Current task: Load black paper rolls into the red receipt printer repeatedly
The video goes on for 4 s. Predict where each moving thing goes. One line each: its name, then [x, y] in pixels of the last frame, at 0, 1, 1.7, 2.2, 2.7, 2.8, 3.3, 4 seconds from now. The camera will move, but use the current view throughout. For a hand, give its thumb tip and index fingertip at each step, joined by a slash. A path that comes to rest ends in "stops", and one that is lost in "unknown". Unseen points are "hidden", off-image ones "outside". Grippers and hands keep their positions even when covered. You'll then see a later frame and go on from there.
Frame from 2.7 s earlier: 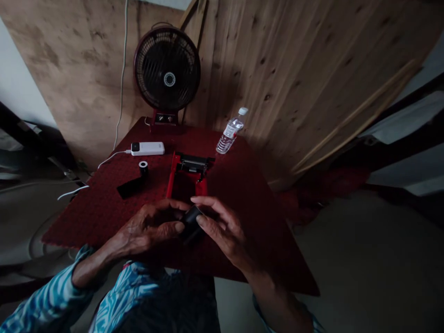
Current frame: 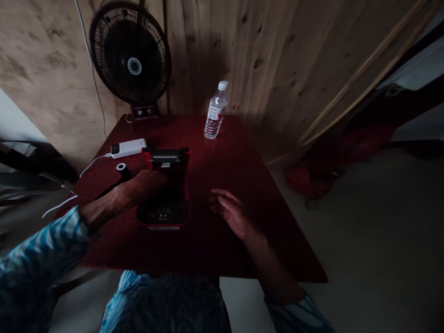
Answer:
left hand: [163, 184]/[171, 187] [158, 230]/[166, 219] [150, 224]/[149, 193] [142, 216]/[146, 191] [141, 203]/[144, 188] [142, 201]/[144, 184] [145, 202]/[148, 179] [144, 204]/[147, 181]
right hand: [217, 197]/[212, 192] [186, 147]/[181, 142] [190, 209]/[180, 194] [197, 208]/[189, 191] [195, 192]/[190, 186] [195, 193]/[189, 187] [195, 193]/[189, 187] [200, 187]/[196, 181]

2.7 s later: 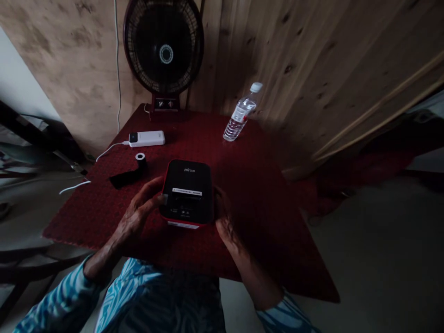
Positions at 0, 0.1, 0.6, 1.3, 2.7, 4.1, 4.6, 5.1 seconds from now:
black paper roll with white core: hidden hidden hidden [188, 180] hidden [253, 193] stops
black paper roll with white core: [141, 161] [141, 161] [141, 161] [141, 161] [141, 161] [141, 161] [151, 171] [169, 188]
left hand: [164, 195]/[164, 180] [164, 194]/[164, 177] [167, 195]/[169, 173] [166, 197]/[168, 174] [185, 187]/[189, 182] [140, 164]/[141, 159] unknown
right hand: [216, 193]/[208, 185] [216, 193]/[207, 185] [216, 193]/[208, 186] [224, 188]/[217, 181] [220, 192]/[213, 187] [245, 192]/[251, 182] [275, 192]/[283, 182] [279, 192]/[283, 182]

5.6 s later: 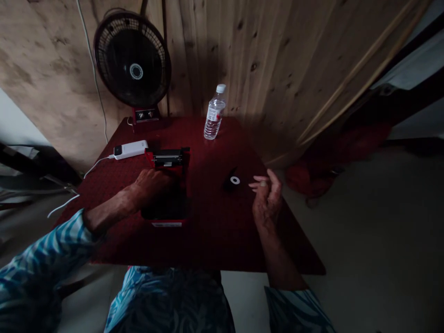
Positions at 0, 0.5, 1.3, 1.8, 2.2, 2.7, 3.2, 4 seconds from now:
left hand: [168, 186]/[173, 185] [167, 196]/[171, 188] [159, 227]/[172, 217] [153, 228]/[169, 219] [153, 230]/[170, 219] [142, 211]/[151, 192] [141, 200]/[144, 183] [150, 201]/[152, 177]
right hand: [263, 182]/[264, 169] [264, 182]/[266, 169] [205, 138]/[198, 138] [199, 142]/[189, 142] [194, 169]/[184, 164] [194, 199]/[183, 186] [212, 192]/[202, 179] [203, 188]/[194, 184]

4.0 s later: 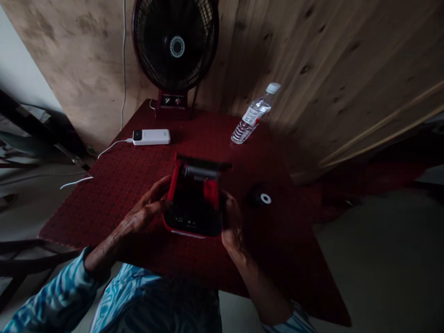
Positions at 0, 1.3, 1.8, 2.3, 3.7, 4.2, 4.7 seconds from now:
black paper roll with white core: [263, 200] [263, 200] [263, 200] [260, 198] [191, 247] [192, 188] hidden
left hand: [172, 204]/[174, 175] [189, 190]/[197, 189] unknown
right hand: [230, 200]/[217, 191] [228, 198]/[213, 189] [230, 200]/[225, 187] [253, 197]/[266, 187] [185, 287]/[184, 250] [234, 245]/[230, 235] [241, 213]/[231, 204]

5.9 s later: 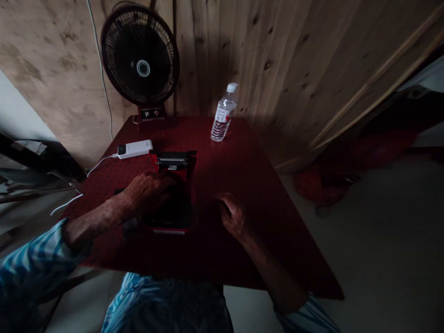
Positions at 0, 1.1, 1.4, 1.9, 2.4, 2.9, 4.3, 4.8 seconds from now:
left hand: [168, 193]/[178, 187] [165, 202]/[168, 205] [164, 221]/[167, 221] [158, 235]/[171, 225] [148, 230]/[163, 223] [154, 193]/[153, 172] [151, 200]/[151, 178] [170, 189]/[174, 186]
right hand: [220, 203]/[210, 200] [219, 204]/[209, 200] [218, 203]/[208, 199] [205, 155]/[199, 146] [195, 195]/[185, 193] [195, 195]/[190, 183] [204, 191]/[199, 181] [203, 189]/[197, 180]

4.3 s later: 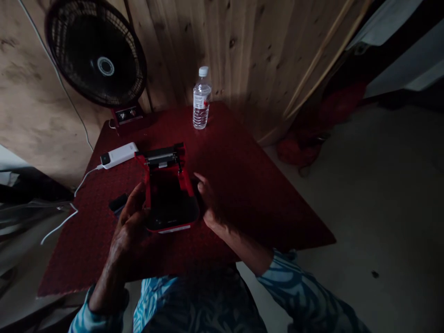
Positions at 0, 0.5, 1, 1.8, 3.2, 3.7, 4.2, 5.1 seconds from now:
black paper roll with white core: hidden hidden hidden [173, 191] [243, 177] stops
black paper roll with white core: [118, 203] hidden hidden hidden [121, 205] [122, 203] [95, 204] hidden
left hand: [150, 206]/[144, 183] [166, 190]/[169, 185] unknown
right hand: [199, 182]/[192, 174] [199, 181]/[190, 174] [199, 182]/[189, 176] [190, 187]/[187, 171] [235, 177]/[237, 165] [233, 178]/[236, 163] [237, 181]/[238, 163] [236, 181]/[238, 163]

